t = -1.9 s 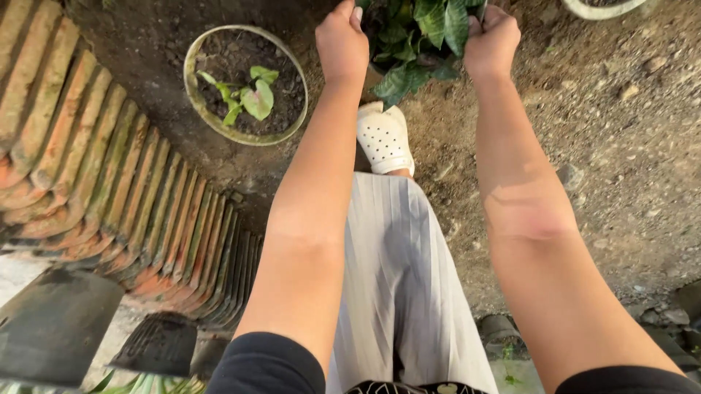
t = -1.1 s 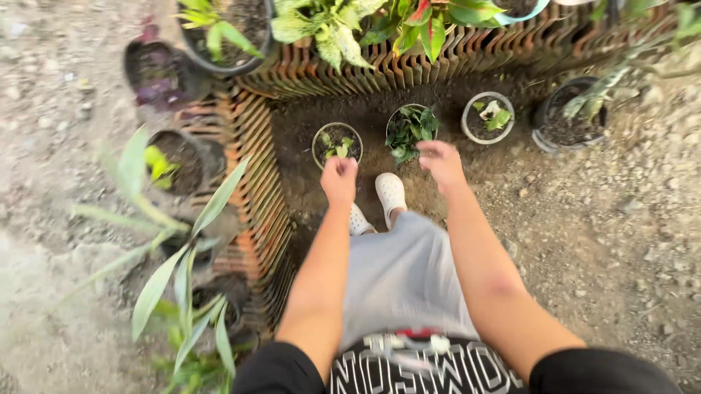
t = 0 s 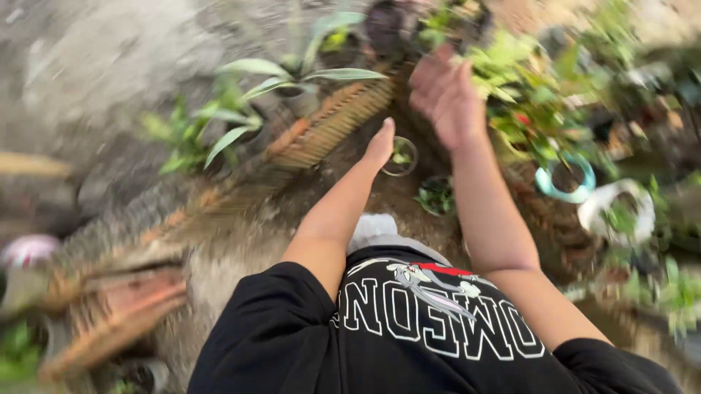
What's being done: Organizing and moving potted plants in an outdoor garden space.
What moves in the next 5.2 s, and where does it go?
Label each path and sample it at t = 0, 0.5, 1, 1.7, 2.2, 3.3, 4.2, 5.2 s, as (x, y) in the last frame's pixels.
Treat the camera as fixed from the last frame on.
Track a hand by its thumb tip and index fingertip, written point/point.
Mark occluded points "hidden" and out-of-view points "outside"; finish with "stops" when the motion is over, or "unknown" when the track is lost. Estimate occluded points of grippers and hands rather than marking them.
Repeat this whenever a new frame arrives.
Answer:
stick broom with red band: hidden hidden hidden (81, 231) (81, 231) (81, 231) outside outside
left hand: (391, 118)/(393, 120) (269, 175)/(286, 181) (137, 270)/(138, 273) (57, 305)/(56, 306) (3, 299)/(3, 300) outside outside outside
right hand: (472, 59)/(439, 53) (303, 191)/(293, 170) (188, 249)/(179, 244) (76, 271)/(69, 270) (0, 246)/(18, 251) outside outside outside

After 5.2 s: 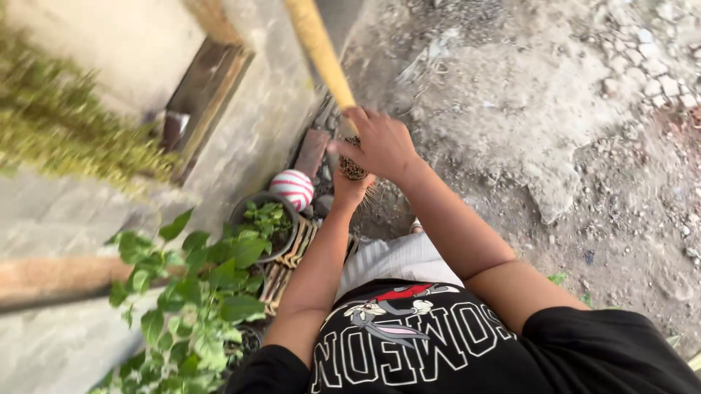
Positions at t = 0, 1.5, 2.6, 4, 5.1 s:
stick broom with red band: (354, 167) (626, 34) outside outside outside
left hand: (376, 170)/(363, 151) (659, 41)/(658, 34) outside outside outside
right hand: (329, 148)/(348, 113) outside/(683, 2) outside outside outside

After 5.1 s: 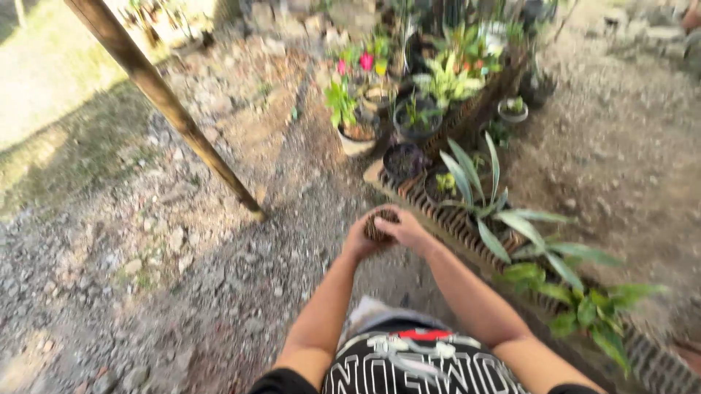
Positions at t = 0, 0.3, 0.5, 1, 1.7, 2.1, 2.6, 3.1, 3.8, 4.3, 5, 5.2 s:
stick broom with red band: (380, 227) (379, 241) (377, 247) (380, 236) (371, 227) (396, 233) (397, 242) (344, 194) (313, 140) (291, 47) (306, 75) (298, 72)
left hand: (396, 238)/(390, 208) (392, 244)/(384, 219) (391, 245)/(382, 222) (393, 240)/(383, 217) (386, 238)/(372, 215) (401, 252)/(387, 215) (403, 243)/(391, 229) (316, 196)/(322, 204) (292, 139)/(292, 141) (284, 86)/(284, 89) (290, 81)/(291, 85) (285, 90)/(285, 95)
right hand: (377, 222)/(376, 212) (372, 226)/(374, 219) (371, 226)/(374, 216) (374, 223)/(375, 214) (394, 204)/(383, 216) (390, 208)/(378, 222) (388, 224)/(376, 234) (347, 195)/(341, 198) (305, 139)/(304, 144) (296, 60)/(299, 64) (301, 74)/(302, 77) (296, 74)/(293, 72)

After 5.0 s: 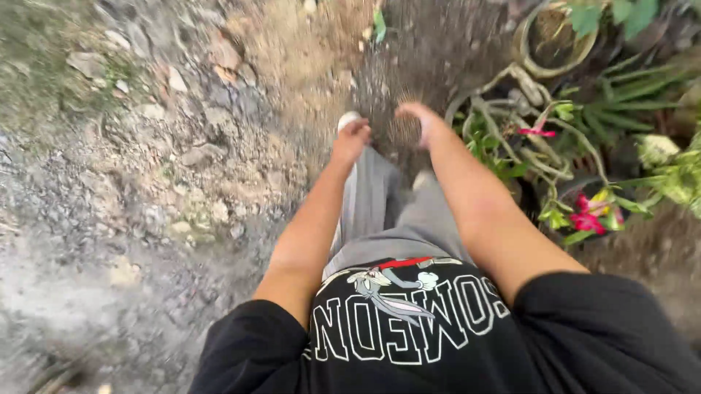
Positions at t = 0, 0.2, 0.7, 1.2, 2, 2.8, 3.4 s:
stick broom with red band: (406, 118) (390, 82) (399, 41) (454, 2) outside outside outside
left hand: (371, 133)/(372, 127) (357, 126)/(355, 123) (363, 97)/(363, 92) (366, 110)/(365, 107) (365, 101)/(365, 95) (366, 101)/(365, 99) (350, 102)/(350, 98)
right hand: (398, 111)/(397, 116) (385, 89)/(378, 77) (395, 77)/(397, 76) (440, 26)/outside (425, 9)/outside (398, 40)/(405, 31) (393, 14)/outside

